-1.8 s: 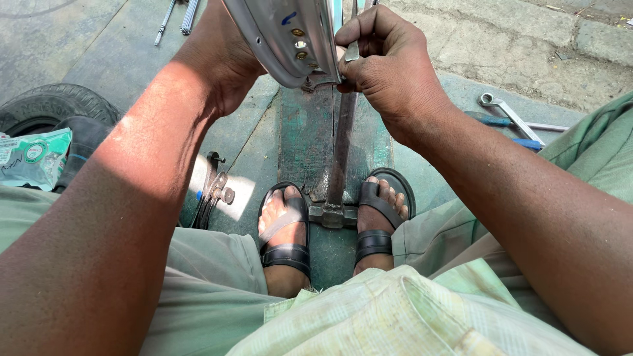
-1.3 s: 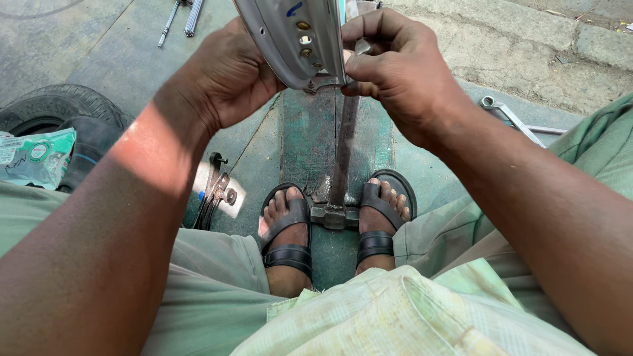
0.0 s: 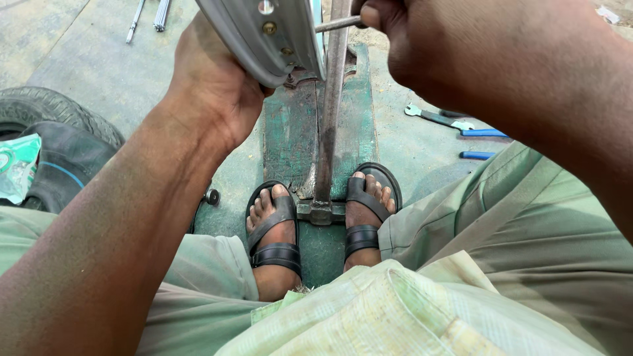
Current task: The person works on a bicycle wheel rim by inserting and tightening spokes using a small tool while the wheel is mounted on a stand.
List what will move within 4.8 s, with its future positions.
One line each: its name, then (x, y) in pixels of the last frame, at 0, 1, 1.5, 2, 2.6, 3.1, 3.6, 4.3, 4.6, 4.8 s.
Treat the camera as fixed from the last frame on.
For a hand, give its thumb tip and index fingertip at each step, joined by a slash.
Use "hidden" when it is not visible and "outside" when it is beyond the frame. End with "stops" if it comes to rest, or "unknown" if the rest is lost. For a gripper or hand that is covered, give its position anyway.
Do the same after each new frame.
silver wheel rim: (269, 38) (285, 29) (281, 38) (277, 38) (284, 39) (272, 42) (264, 42) (294, 27) (279, 26) (274, 23)
bent flat-tipped metal tool: (341, 24) (358, 34) (381, 51) (361, 59) (348, 33) (337, 47) (326, 48) (355, 45) (357, 40) (352, 56)
left hand: (260, 9)/(277, 10) (298, 12)/(304, 17) (293, 22)/(297, 26) outside/(271, 26) outside/(290, 19) (268, 4)/(287, 18) (252, 19)/(272, 18) (306, 11)/(317, 25) (287, 0)/(290, 4) outside
right hand: (392, 15)/(408, 27) (387, 27)/(398, 37) (417, 60)/(437, 67) (398, 59)/(409, 80) (373, 31)/(397, 33) (356, 48)/(364, 45) (336, 45)/(354, 50) (342, 15)/(344, 36) (369, 12)/(387, 62) (375, 50)/(385, 85)

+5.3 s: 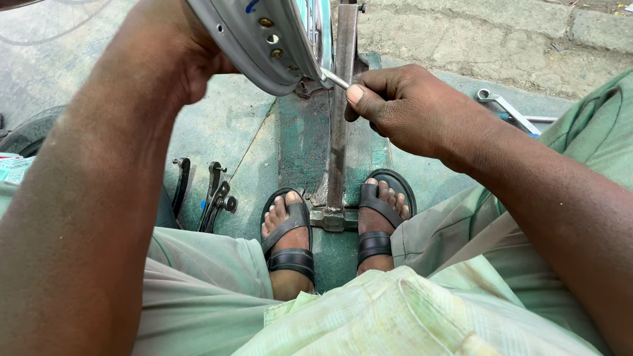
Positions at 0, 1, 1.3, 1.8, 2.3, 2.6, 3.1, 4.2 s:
silver wheel rim: (262, 44) (258, 47) (264, 49) (270, 55) (276, 52) (308, 44) (319, 36) (335, 19)
bent flat-tipped metal tool: (337, 80) (333, 80) (354, 64) (364, 40) (378, 9) outside hidden (403, 29)
left hand: outside/(257, 15) (265, 14)/(273, 29) (263, 6)/(275, 32) (261, 2)/(261, 41) (270, 43)/(263, 55) (280, 37)/(277, 55) (268, 17)/(293, 57) (285, 15)/(294, 45)
right hand: (350, 93)/(352, 117) (343, 93)/(348, 116) (372, 78)/(381, 83) (357, 30)/(381, 33) unknown

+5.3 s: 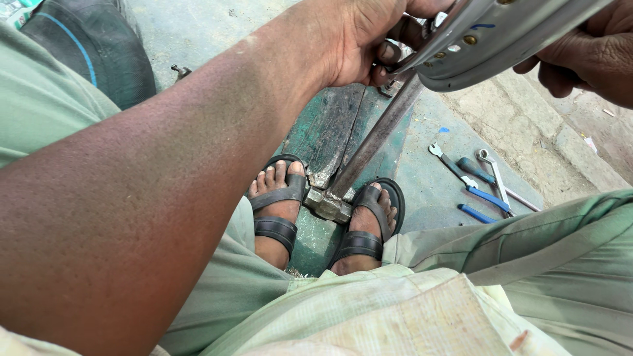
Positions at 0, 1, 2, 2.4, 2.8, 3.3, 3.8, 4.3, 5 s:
silver wheel rim: (490, 42) hidden (509, 32) (496, 34) (503, 34) (476, 31) (440, 23) (434, 35) (427, 44)
bent flat-tipped metal tool: hidden hidden hidden hidden hidden hidden (515, 20) (516, 23) (587, 129)
round slotted spoke key: hidden hidden (437, 21) (427, 24) hidden hidden hidden hidden (531, 104)
right hand: (533, 37)/(520, 45) (459, 83)/(464, 94) outside/(556, 17) outside/(545, 24) outside/(552, 21) (480, 44)/(473, 91) (461, 35)/(462, 41) (456, 33)/(462, 42) (540, 118)/(535, 125)

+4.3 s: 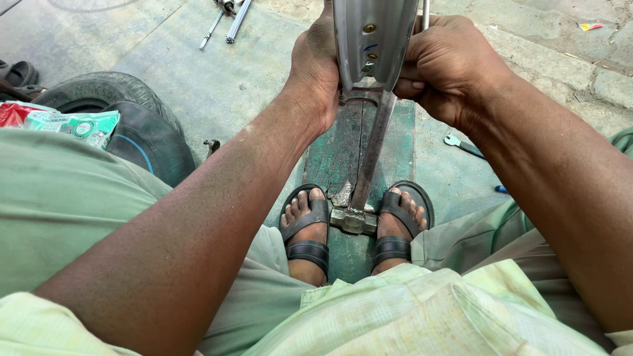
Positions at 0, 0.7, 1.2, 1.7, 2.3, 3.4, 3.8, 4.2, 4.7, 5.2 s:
silver wheel rim: (372, 47) (370, 56) hidden hidden (395, 61) stops
bent flat-tipped metal tool: (426, 16) (549, 71) (561, 73) (560, 80) (571, 69) (560, 77) stops
round slotted spoke key: hidden (486, 68) (494, 76) (497, 77) (509, 64) stops
left hand: (334, 2)/(364, 34) outside unknown
right hand: (382, 42)/(389, 47) (500, 77)/(499, 84) (505, 79)/(501, 84) (510, 82)/(506, 85) (517, 73)/(515, 76) (516, 76)/(511, 77) stops

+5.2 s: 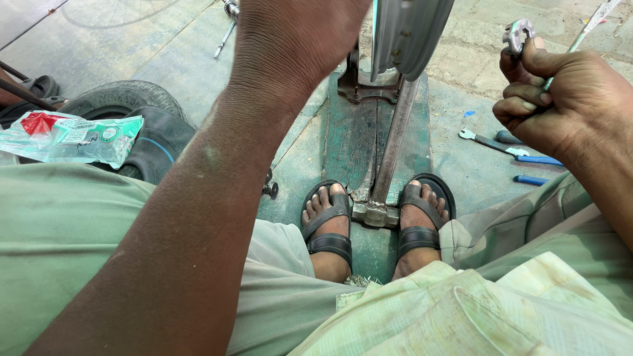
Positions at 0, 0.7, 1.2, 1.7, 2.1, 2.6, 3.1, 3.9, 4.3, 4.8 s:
silver wheel rim: (409, 40) (413, 40) (410, 38) (409, 35) (409, 37) (397, 51) (371, 51) (378, 24) (365, 23) (363, 19)
bent flat-tipped metal tool: (578, 42) (580, 45) (579, 43) (576, 43) (573, 43) (571, 44) (521, 31) (451, 13) (464, 1) (448, 33)
left hand: outside (373, 73)/(359, 47) (387, 64)/(371, 52) outside (381, 32)/(364, 15) (378, 60)/(374, 48) (380, 35)/(378, 42) outside/(411, 9) (387, 22)/(383, 43) (366, 22)/(370, 37)

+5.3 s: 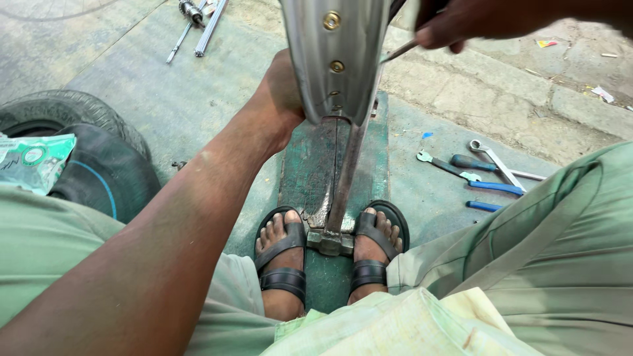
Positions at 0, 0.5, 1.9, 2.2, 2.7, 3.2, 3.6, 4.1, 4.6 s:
silver wheel rim: (334, 59) (317, 66) (327, 75) (332, 62) (332, 63) (318, 70) (319, 75) (322, 80) (323, 81)
bent flat-tipped metal tool: (399, 52) (412, 82) (384, 62) (380, 94) (395, 95) (409, 95) (374, 84) (390, 90) (387, 89)
left hand: (321, 57)/(340, 71) (317, 62)/(324, 53) (321, 56)/(335, 64) (327, 44)/(346, 53) (352, 77)/(351, 73) (331, 69)/(335, 68) (331, 76)/(336, 70) (331, 78)/(334, 60) (336, 63)/(335, 61)
right hand: (418, 39)/(423, 33) (453, 85)/(457, 71) (398, 51)/(411, 60) (391, 82)/(397, 100) (362, 94)/(361, 104) (445, 109)/(455, 111) (376, 103)/(374, 118) (377, 104)/(364, 116) (374, 105)/(360, 116)

